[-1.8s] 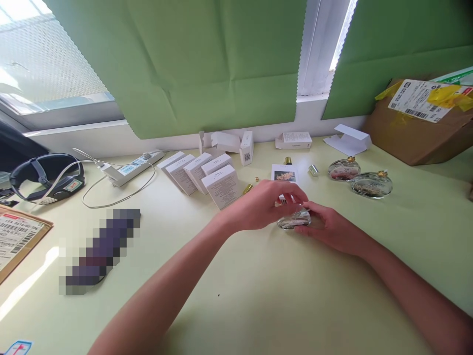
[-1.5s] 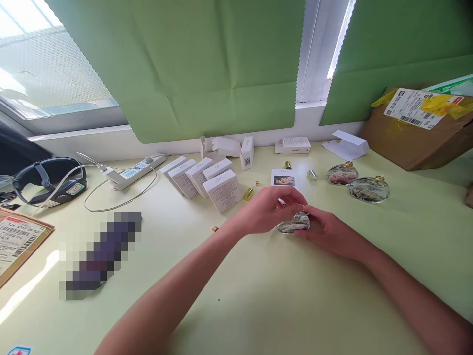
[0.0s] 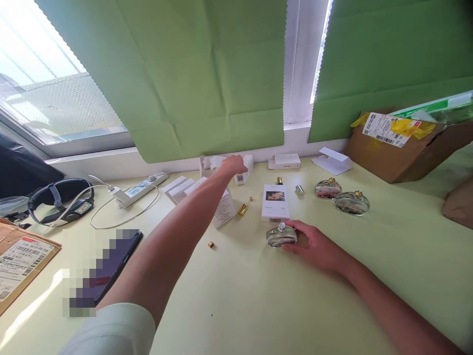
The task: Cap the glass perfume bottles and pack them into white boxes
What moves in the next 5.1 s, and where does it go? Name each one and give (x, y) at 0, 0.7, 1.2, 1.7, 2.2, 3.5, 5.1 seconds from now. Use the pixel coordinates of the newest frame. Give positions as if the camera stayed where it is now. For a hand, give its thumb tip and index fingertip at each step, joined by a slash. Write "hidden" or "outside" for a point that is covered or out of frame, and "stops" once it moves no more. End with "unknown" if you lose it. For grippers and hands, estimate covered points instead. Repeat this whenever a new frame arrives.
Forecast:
white box with red flower picture: (244, 170) (303, 204) (275, 176) (240, 176) stops
white box with white flower picture: (285, 161) (285, 161) (285, 161) (285, 161) (287, 160) (268, 166) (235, 159)
left hand: (247, 170)/(242, 165) (269, 183)/(281, 173) (215, 166)/(216, 150) (219, 174)/(223, 158) (281, 167)/(278, 164) (257, 163)/(254, 153) (230, 161)/(235, 142)
right hand: (283, 247)/(277, 226) (306, 179)/(295, 171) (282, 160)/(291, 155) (358, 130)/(359, 129) (360, 119)/(359, 115) (284, 172)/(278, 156) (291, 159)/(292, 142)

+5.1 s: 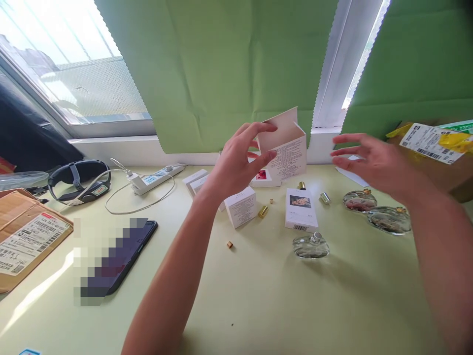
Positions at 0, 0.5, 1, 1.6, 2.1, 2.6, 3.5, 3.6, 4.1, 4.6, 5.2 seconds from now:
white box with white flower picture: (284, 153) (284, 182) (290, 191) (295, 187) (295, 191) (295, 191) (295, 189) (295, 192) (301, 198) stops
white folded cardboard insert: (353, 175) (358, 171) (367, 137) (339, 159) (303, 153) (307, 163) (323, 152) (325, 150) (307, 151) (302, 156) (299, 159)
left hand: (273, 155)/(281, 134) (277, 181)/(286, 160) (285, 186)/(293, 166) (294, 184)/(292, 165) (309, 166)/(294, 152) (315, 178)/(298, 160) (287, 184)/(297, 170) (288, 185)/(297, 169) (291, 190)/(304, 174) (299, 188)/(307, 176) (301, 180)/(309, 173)
right hand: (335, 161)/(335, 143) (359, 158)/(374, 160) (379, 144)/(388, 132) (364, 163)/(364, 144) (323, 188)/(316, 155) (325, 181)/(307, 164) unknown

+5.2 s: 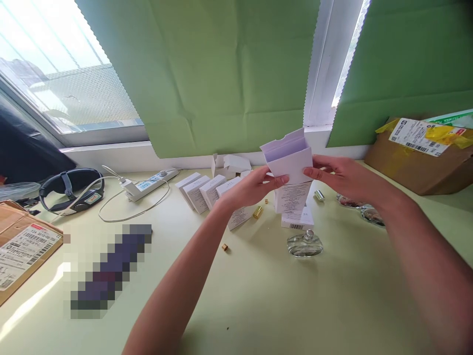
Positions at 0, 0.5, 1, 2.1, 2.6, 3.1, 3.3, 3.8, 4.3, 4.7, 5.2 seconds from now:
white box with white flower picture: (293, 198) (292, 198) (291, 197) (294, 190) (290, 197) (293, 190) (292, 190) (295, 191) (294, 190) (295, 187) (295, 179)
white folded cardboard insert: (288, 159) (289, 158) (291, 159) (296, 159) (294, 168) (294, 170) (294, 171) (296, 174) stops
left hand: (290, 179)/(299, 172) (289, 177)/(299, 172) (289, 179)/(298, 171) (286, 162)/(297, 160) (287, 166)/(290, 173) (286, 173)/(290, 160) (286, 175)/(290, 161) (288, 178)/(291, 159) (286, 183)/(291, 160) (283, 187)/(291, 162) (285, 186)/(292, 158)
right hand: (302, 171)/(295, 170) (303, 171)/(303, 177) (300, 174)/(299, 166) unknown

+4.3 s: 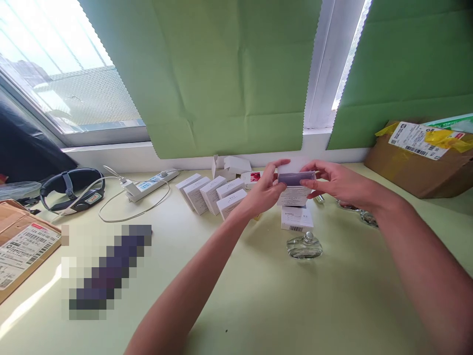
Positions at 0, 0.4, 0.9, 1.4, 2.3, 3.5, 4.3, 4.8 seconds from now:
white box with white flower picture: (294, 192) (295, 189) (295, 181) (296, 194) (295, 177) (304, 179) (304, 183) (287, 198)
left hand: (286, 185)/(291, 162) (283, 189)/(291, 164) (285, 188)/(292, 160) (286, 184)/(290, 160) (284, 185)/(288, 155) (294, 166)/(299, 172) (286, 175)/(296, 173) (271, 179)/(287, 182)
right hand: (297, 181)/(299, 178) (297, 184)/(298, 180) (298, 181)/(298, 172) (300, 180)/(301, 164) (307, 184)/(307, 155) (300, 187)/(299, 188) (304, 198)/(296, 186) (325, 236)/(313, 220)

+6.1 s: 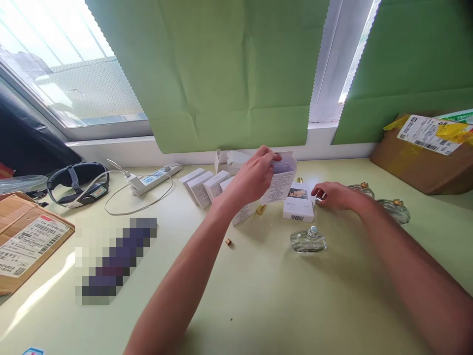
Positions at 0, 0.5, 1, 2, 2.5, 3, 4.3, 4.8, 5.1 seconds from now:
clear glass perfume bottle: (308, 241) (308, 241) (308, 241) (308, 241) (308, 241) (308, 240) (303, 198) stops
white box with white flower picture: (279, 180) (281, 184) (282, 183) (280, 181) (281, 180) (286, 193) (299, 222) stops
white folded cardboard insert: (282, 165) (285, 168) (285, 168) (284, 165) (284, 165) (289, 176) hidden hidden hidden
silver bottle cap: (320, 196) (316, 222) (313, 223) hidden hidden (312, 223) (322, 186) (316, 186) (313, 187)
left hand: (270, 166)/(282, 165) (273, 168)/(284, 167) (272, 168)/(284, 167) (270, 166)/(282, 165) (271, 165)/(283, 164) (273, 178)/(289, 173) (293, 210)/(307, 204) (297, 212)/(302, 201) (297, 211)/(300, 201)
right hand: (315, 201)/(312, 197) (321, 222)/(322, 217) (310, 236)/(313, 231) (280, 236)/(291, 240) (297, 252)/(294, 232) (314, 240)/(305, 228) (311, 202)/(305, 192) unknown

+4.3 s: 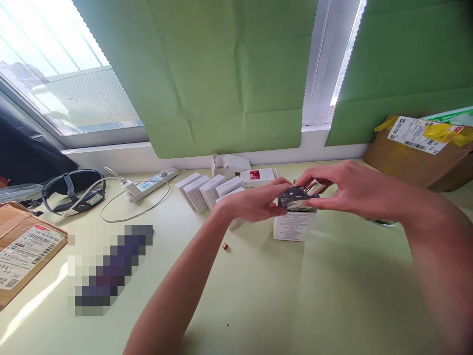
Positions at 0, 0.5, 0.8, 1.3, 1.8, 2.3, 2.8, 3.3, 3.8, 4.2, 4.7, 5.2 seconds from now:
clear glass perfume bottle: (297, 200) (297, 200) (297, 200) (295, 202) (295, 205) (296, 210) (295, 213) (296, 214) (299, 216) (299, 216) (299, 216) hidden
white folded cardboard insert: hidden hidden hidden hidden hidden (284, 201) (282, 203) (285, 203) (290, 206) (296, 208) (301, 213) (302, 212)
silver bottle cap: (313, 187) (309, 188) (306, 189) (302, 191) (299, 196) (298, 197) (294, 201) (299, 210) (301, 214) (301, 214) (301, 214) hidden
left hand: (288, 212)/(301, 205) (292, 214)/(296, 203) (291, 213)/(295, 203) (292, 214)/(291, 205) (292, 217)/(288, 207) (293, 220)/(287, 208) (280, 219)/(282, 212) (283, 215)/(285, 212) (282, 218)/(300, 204) (282, 221)/(297, 207) (294, 208)/(298, 212) (296, 218)/(303, 212)

